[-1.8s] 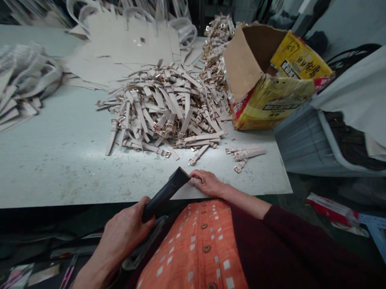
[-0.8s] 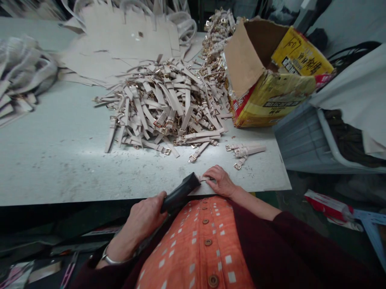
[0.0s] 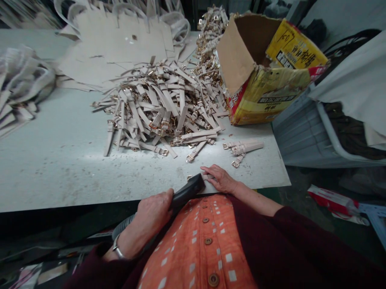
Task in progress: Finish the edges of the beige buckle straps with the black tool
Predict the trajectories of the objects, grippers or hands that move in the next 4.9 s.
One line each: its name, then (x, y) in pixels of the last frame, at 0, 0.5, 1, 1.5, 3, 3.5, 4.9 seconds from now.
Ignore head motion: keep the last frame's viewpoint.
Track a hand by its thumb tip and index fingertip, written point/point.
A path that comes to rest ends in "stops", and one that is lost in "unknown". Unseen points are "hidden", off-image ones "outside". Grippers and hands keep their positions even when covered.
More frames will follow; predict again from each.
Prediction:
black handheld edge-finishing tool: (186, 193) (187, 182) (187, 189) (179, 187) (189, 189) (189, 192) (181, 186)
beige buckle strap: (207, 177) (206, 175) (207, 176) (206, 177) (211, 179) (212, 183) (208, 181)
left hand: (169, 207)/(172, 200) (172, 199)/(173, 193) (168, 205)/(171, 198) (163, 205)/(164, 197) (172, 208)/(176, 200) (174, 212)/(176, 206) (169, 204)/(171, 201)
right hand: (209, 180)/(201, 168) (208, 179)/(202, 166) (209, 180)/(202, 168) (207, 182)/(201, 169) (214, 180)/(213, 184) (213, 183)/(212, 188) (215, 176)/(213, 177)

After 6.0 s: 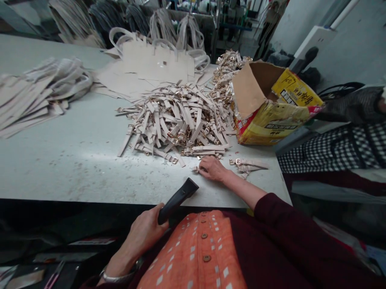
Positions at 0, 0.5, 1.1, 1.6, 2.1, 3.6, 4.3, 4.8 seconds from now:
black handheld edge-finishing tool: (177, 201) (175, 202) (185, 192) (181, 192) (192, 192) (179, 204) (181, 201) (181, 201)
beige buckle strap: (199, 169) (199, 182) (206, 182) (205, 182) (210, 182) (206, 190) (205, 190) (209, 188)
left hand: (164, 221)/(167, 214) (161, 224)/(165, 216) (171, 207)/(172, 199) (164, 209)/(166, 202) (175, 206)/(178, 199) (161, 219)/(165, 211) stops
right hand: (201, 171)/(201, 170) (203, 186)/(197, 183) (207, 186)/(201, 175) (207, 186)/(204, 180) (211, 186)/(206, 174) (209, 193)/(207, 194) (204, 193)/(203, 191) (205, 189)/(205, 190)

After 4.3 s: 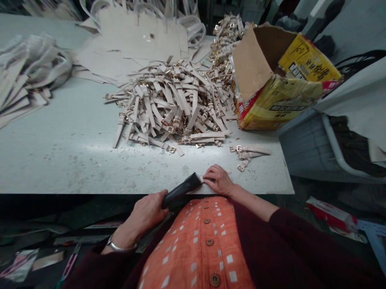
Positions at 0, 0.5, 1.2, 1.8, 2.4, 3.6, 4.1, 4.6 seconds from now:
black handheld edge-finishing tool: (181, 190) (181, 190) (178, 192) (193, 186) (181, 186) (182, 187) (181, 188) (179, 189)
beige buckle strap: (205, 178) (208, 176) (206, 179) (213, 176) (209, 177) hidden hidden hidden
small bunch of beige buckle straps: (247, 156) (247, 156) (247, 156) (247, 156) (247, 156) (240, 155) (257, 119) hidden
left hand: (164, 207)/(167, 198) (164, 207)/(167, 198) (162, 210)/(165, 199) (175, 200)/(176, 195) (167, 203)/(168, 197) (170, 202)/(172, 195) unknown
right hand: (204, 181)/(203, 180) (204, 177)/(205, 178) (210, 179)/(208, 177) (214, 176)/(208, 169) (210, 182)/(207, 174) (248, 161)/(244, 150) (258, 131)/(259, 123) (233, 98)/(232, 82)

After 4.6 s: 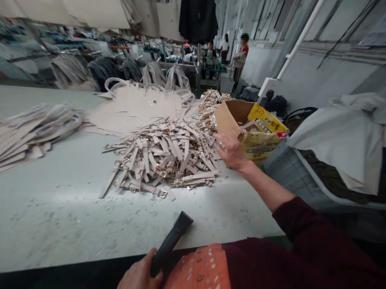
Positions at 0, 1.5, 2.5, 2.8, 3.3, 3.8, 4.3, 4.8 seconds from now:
black handheld edge-finishing tool: (171, 242) (191, 222) (180, 238) (182, 231) (182, 227) stops
beige buckle strap: hidden (212, 208) (206, 217) (208, 219) (207, 217) (207, 217) (206, 217) (209, 216)
left hand: (155, 270)/(159, 255) (176, 244)/(177, 234) (161, 262)/(164, 250) (162, 253)/(166, 242) (162, 246)/(167, 236) (162, 248)/(167, 238) (161, 249)/(166, 238) (165, 248)/(170, 238)
right hand: (217, 148)/(214, 138) (210, 214)/(204, 210) (210, 222)/(207, 221) (207, 222)/(206, 220) (213, 222)/(206, 219) (209, 222)/(209, 224) (210, 221)/(208, 219) (211, 221)/(207, 214)

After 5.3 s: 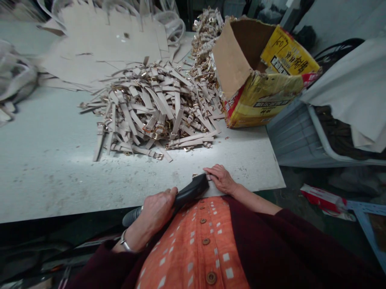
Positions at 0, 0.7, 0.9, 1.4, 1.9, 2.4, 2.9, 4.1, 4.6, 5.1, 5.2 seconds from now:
black handheld edge-finishing tool: (190, 191) (194, 188) (187, 178) (191, 182) (169, 186) (166, 191) (162, 195) (172, 198) (174, 201) (173, 191) (172, 191)
beige buckle strap: (209, 177) (211, 175) (205, 177) (213, 177) (233, 151) (240, 148) stops
beige buckle strap: hidden hidden hidden hidden hidden (183, 144) (191, 170) hidden hidden (202, 174) (201, 174)
left hand: (171, 205)/(175, 199) (176, 201)/(179, 195) (172, 198)/(173, 191) (173, 200)/(176, 193) (155, 207)/(156, 199) (154, 213)/(155, 207) (148, 219)/(150, 211) (159, 224)/(159, 213) (160, 226)/(158, 218) (159, 211)/(161, 204) (158, 211)/(160, 204)
right hand: (210, 177)/(203, 170) (214, 176)/(205, 166) (215, 177)/(205, 165) (208, 181)/(204, 167) (237, 154)/(234, 147) (180, 146)/(177, 142) (193, 171)/(189, 167) unknown

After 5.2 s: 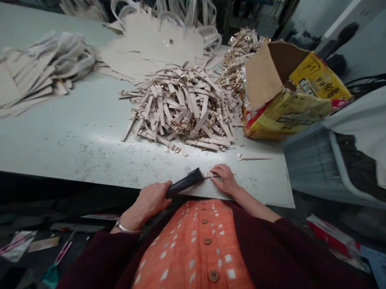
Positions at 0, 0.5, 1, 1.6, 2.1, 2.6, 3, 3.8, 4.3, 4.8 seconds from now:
black handheld edge-finishing tool: (184, 183) (183, 181) (194, 178) (191, 181) (187, 183) (187, 182) (197, 179) (200, 174) (188, 177) (185, 181)
beige buckle strap: (212, 174) (210, 174) (214, 174) (215, 175) (213, 175) (214, 174) (219, 174) (220, 175) (213, 174) (209, 183)
left hand: (169, 198)/(171, 192) (169, 197)/(170, 191) (179, 195)/(180, 187) (175, 195)/(177, 190) (172, 197)/(173, 192) (171, 197)/(173, 190) (180, 189)/(182, 185) (184, 187)/(184, 182) (173, 194)/(174, 187) (166, 197)/(171, 190)
right hand: (212, 178)/(210, 173) (212, 178)/(210, 173) (212, 178)/(211, 173) (212, 178)/(211, 173) (214, 178)/(212, 174) (216, 178)/(213, 174) (218, 178)/(214, 166) (218, 179)/(214, 164) (213, 177)/(212, 174) (212, 182)/(211, 183)

